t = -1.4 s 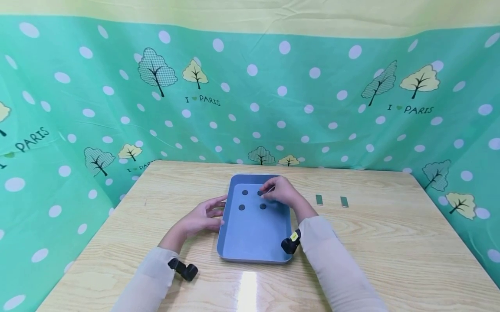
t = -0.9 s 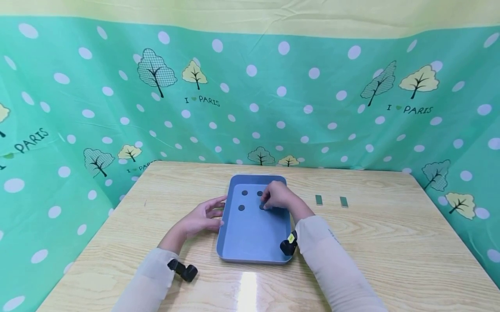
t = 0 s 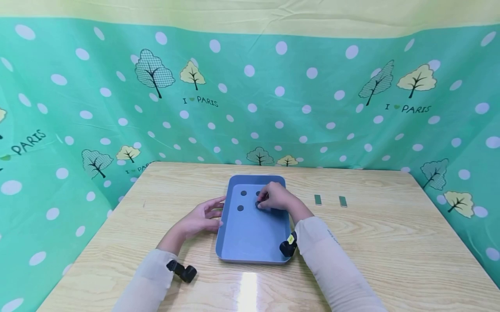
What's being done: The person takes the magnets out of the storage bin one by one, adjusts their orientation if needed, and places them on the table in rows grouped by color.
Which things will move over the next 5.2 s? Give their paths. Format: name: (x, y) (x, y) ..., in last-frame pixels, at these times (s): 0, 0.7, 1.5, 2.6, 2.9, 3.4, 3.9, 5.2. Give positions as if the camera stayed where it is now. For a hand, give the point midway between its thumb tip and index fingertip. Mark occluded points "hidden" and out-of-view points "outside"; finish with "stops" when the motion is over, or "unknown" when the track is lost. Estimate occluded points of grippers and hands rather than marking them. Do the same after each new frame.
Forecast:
round dark gray magnet: (258, 204) (258, 196) (267, 197) (285, 203) (290, 205) (297, 207) (302, 210) (307, 217)
right hand: (255, 206) (256, 200) (265, 199) (283, 205) (288, 207) (296, 209) (301, 212) (306, 216)

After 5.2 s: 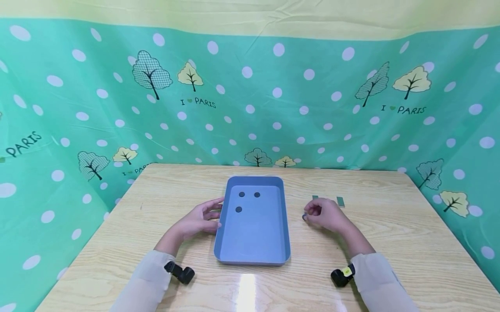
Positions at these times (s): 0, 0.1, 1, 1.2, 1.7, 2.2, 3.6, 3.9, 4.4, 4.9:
right hand: (304, 216) (303, 215) (295, 204) (292, 201) (285, 194) (277, 191) (255, 190) (253, 193) (253, 195) (253, 198)

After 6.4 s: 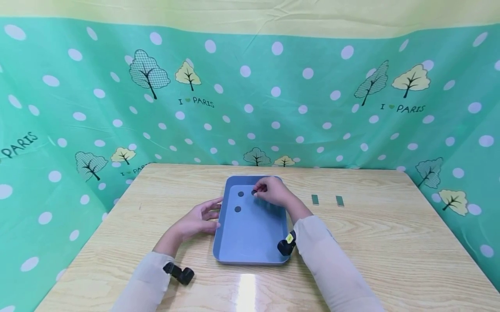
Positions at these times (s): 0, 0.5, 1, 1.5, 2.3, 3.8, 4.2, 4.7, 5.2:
round dark gray magnet: (254, 192) (258, 192) (264, 193) (271, 195) (282, 198) (306, 203) (314, 203) (321, 208) (322, 217)
right hand: (251, 194) (255, 194) (262, 195) (269, 197) (280, 200) (306, 204) (313, 206) (321, 211) (321, 219)

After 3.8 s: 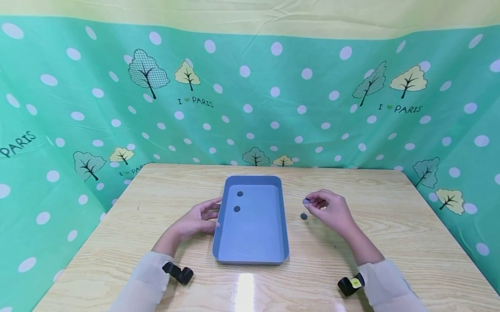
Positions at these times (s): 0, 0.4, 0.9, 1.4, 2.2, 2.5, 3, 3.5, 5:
round dark gray magnet: (305, 202) (313, 203) (320, 208) (321, 216) stops
right hand: (305, 204) (312, 206) (320, 210) (320, 219) (321, 217) (318, 211) (305, 208) (297, 204) (261, 197)

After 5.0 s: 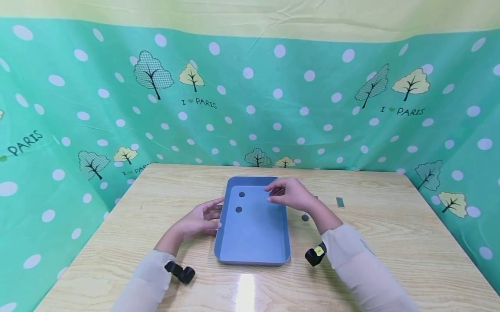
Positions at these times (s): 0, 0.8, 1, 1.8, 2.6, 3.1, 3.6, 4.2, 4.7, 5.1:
round dark gray magnet: (238, 210) (238, 210) (238, 210) (238, 210) (239, 210) (243, 212) (243, 208) (247, 204) (256, 205) (262, 206)
right hand: (263, 197) (247, 198) (243, 199) (235, 212) (235, 212) (239, 214) (240, 210) (243, 207) (253, 208) (258, 209)

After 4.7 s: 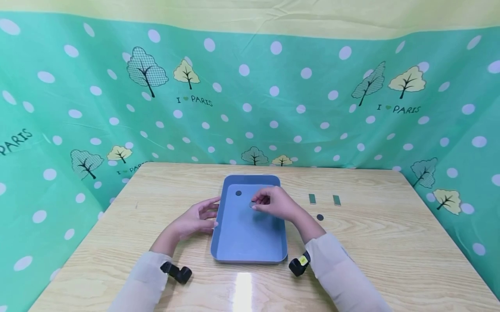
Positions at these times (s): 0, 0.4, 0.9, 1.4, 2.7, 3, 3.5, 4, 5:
round dark gray magnet: (252, 205) (258, 205) (266, 206) (277, 206) (311, 205) (317, 207) (328, 207) (335, 209) (338, 217)
right hand: (250, 207) (255, 208) (263, 209) (273, 208) (310, 208) (316, 210) (328, 210) (334, 212) (337, 221)

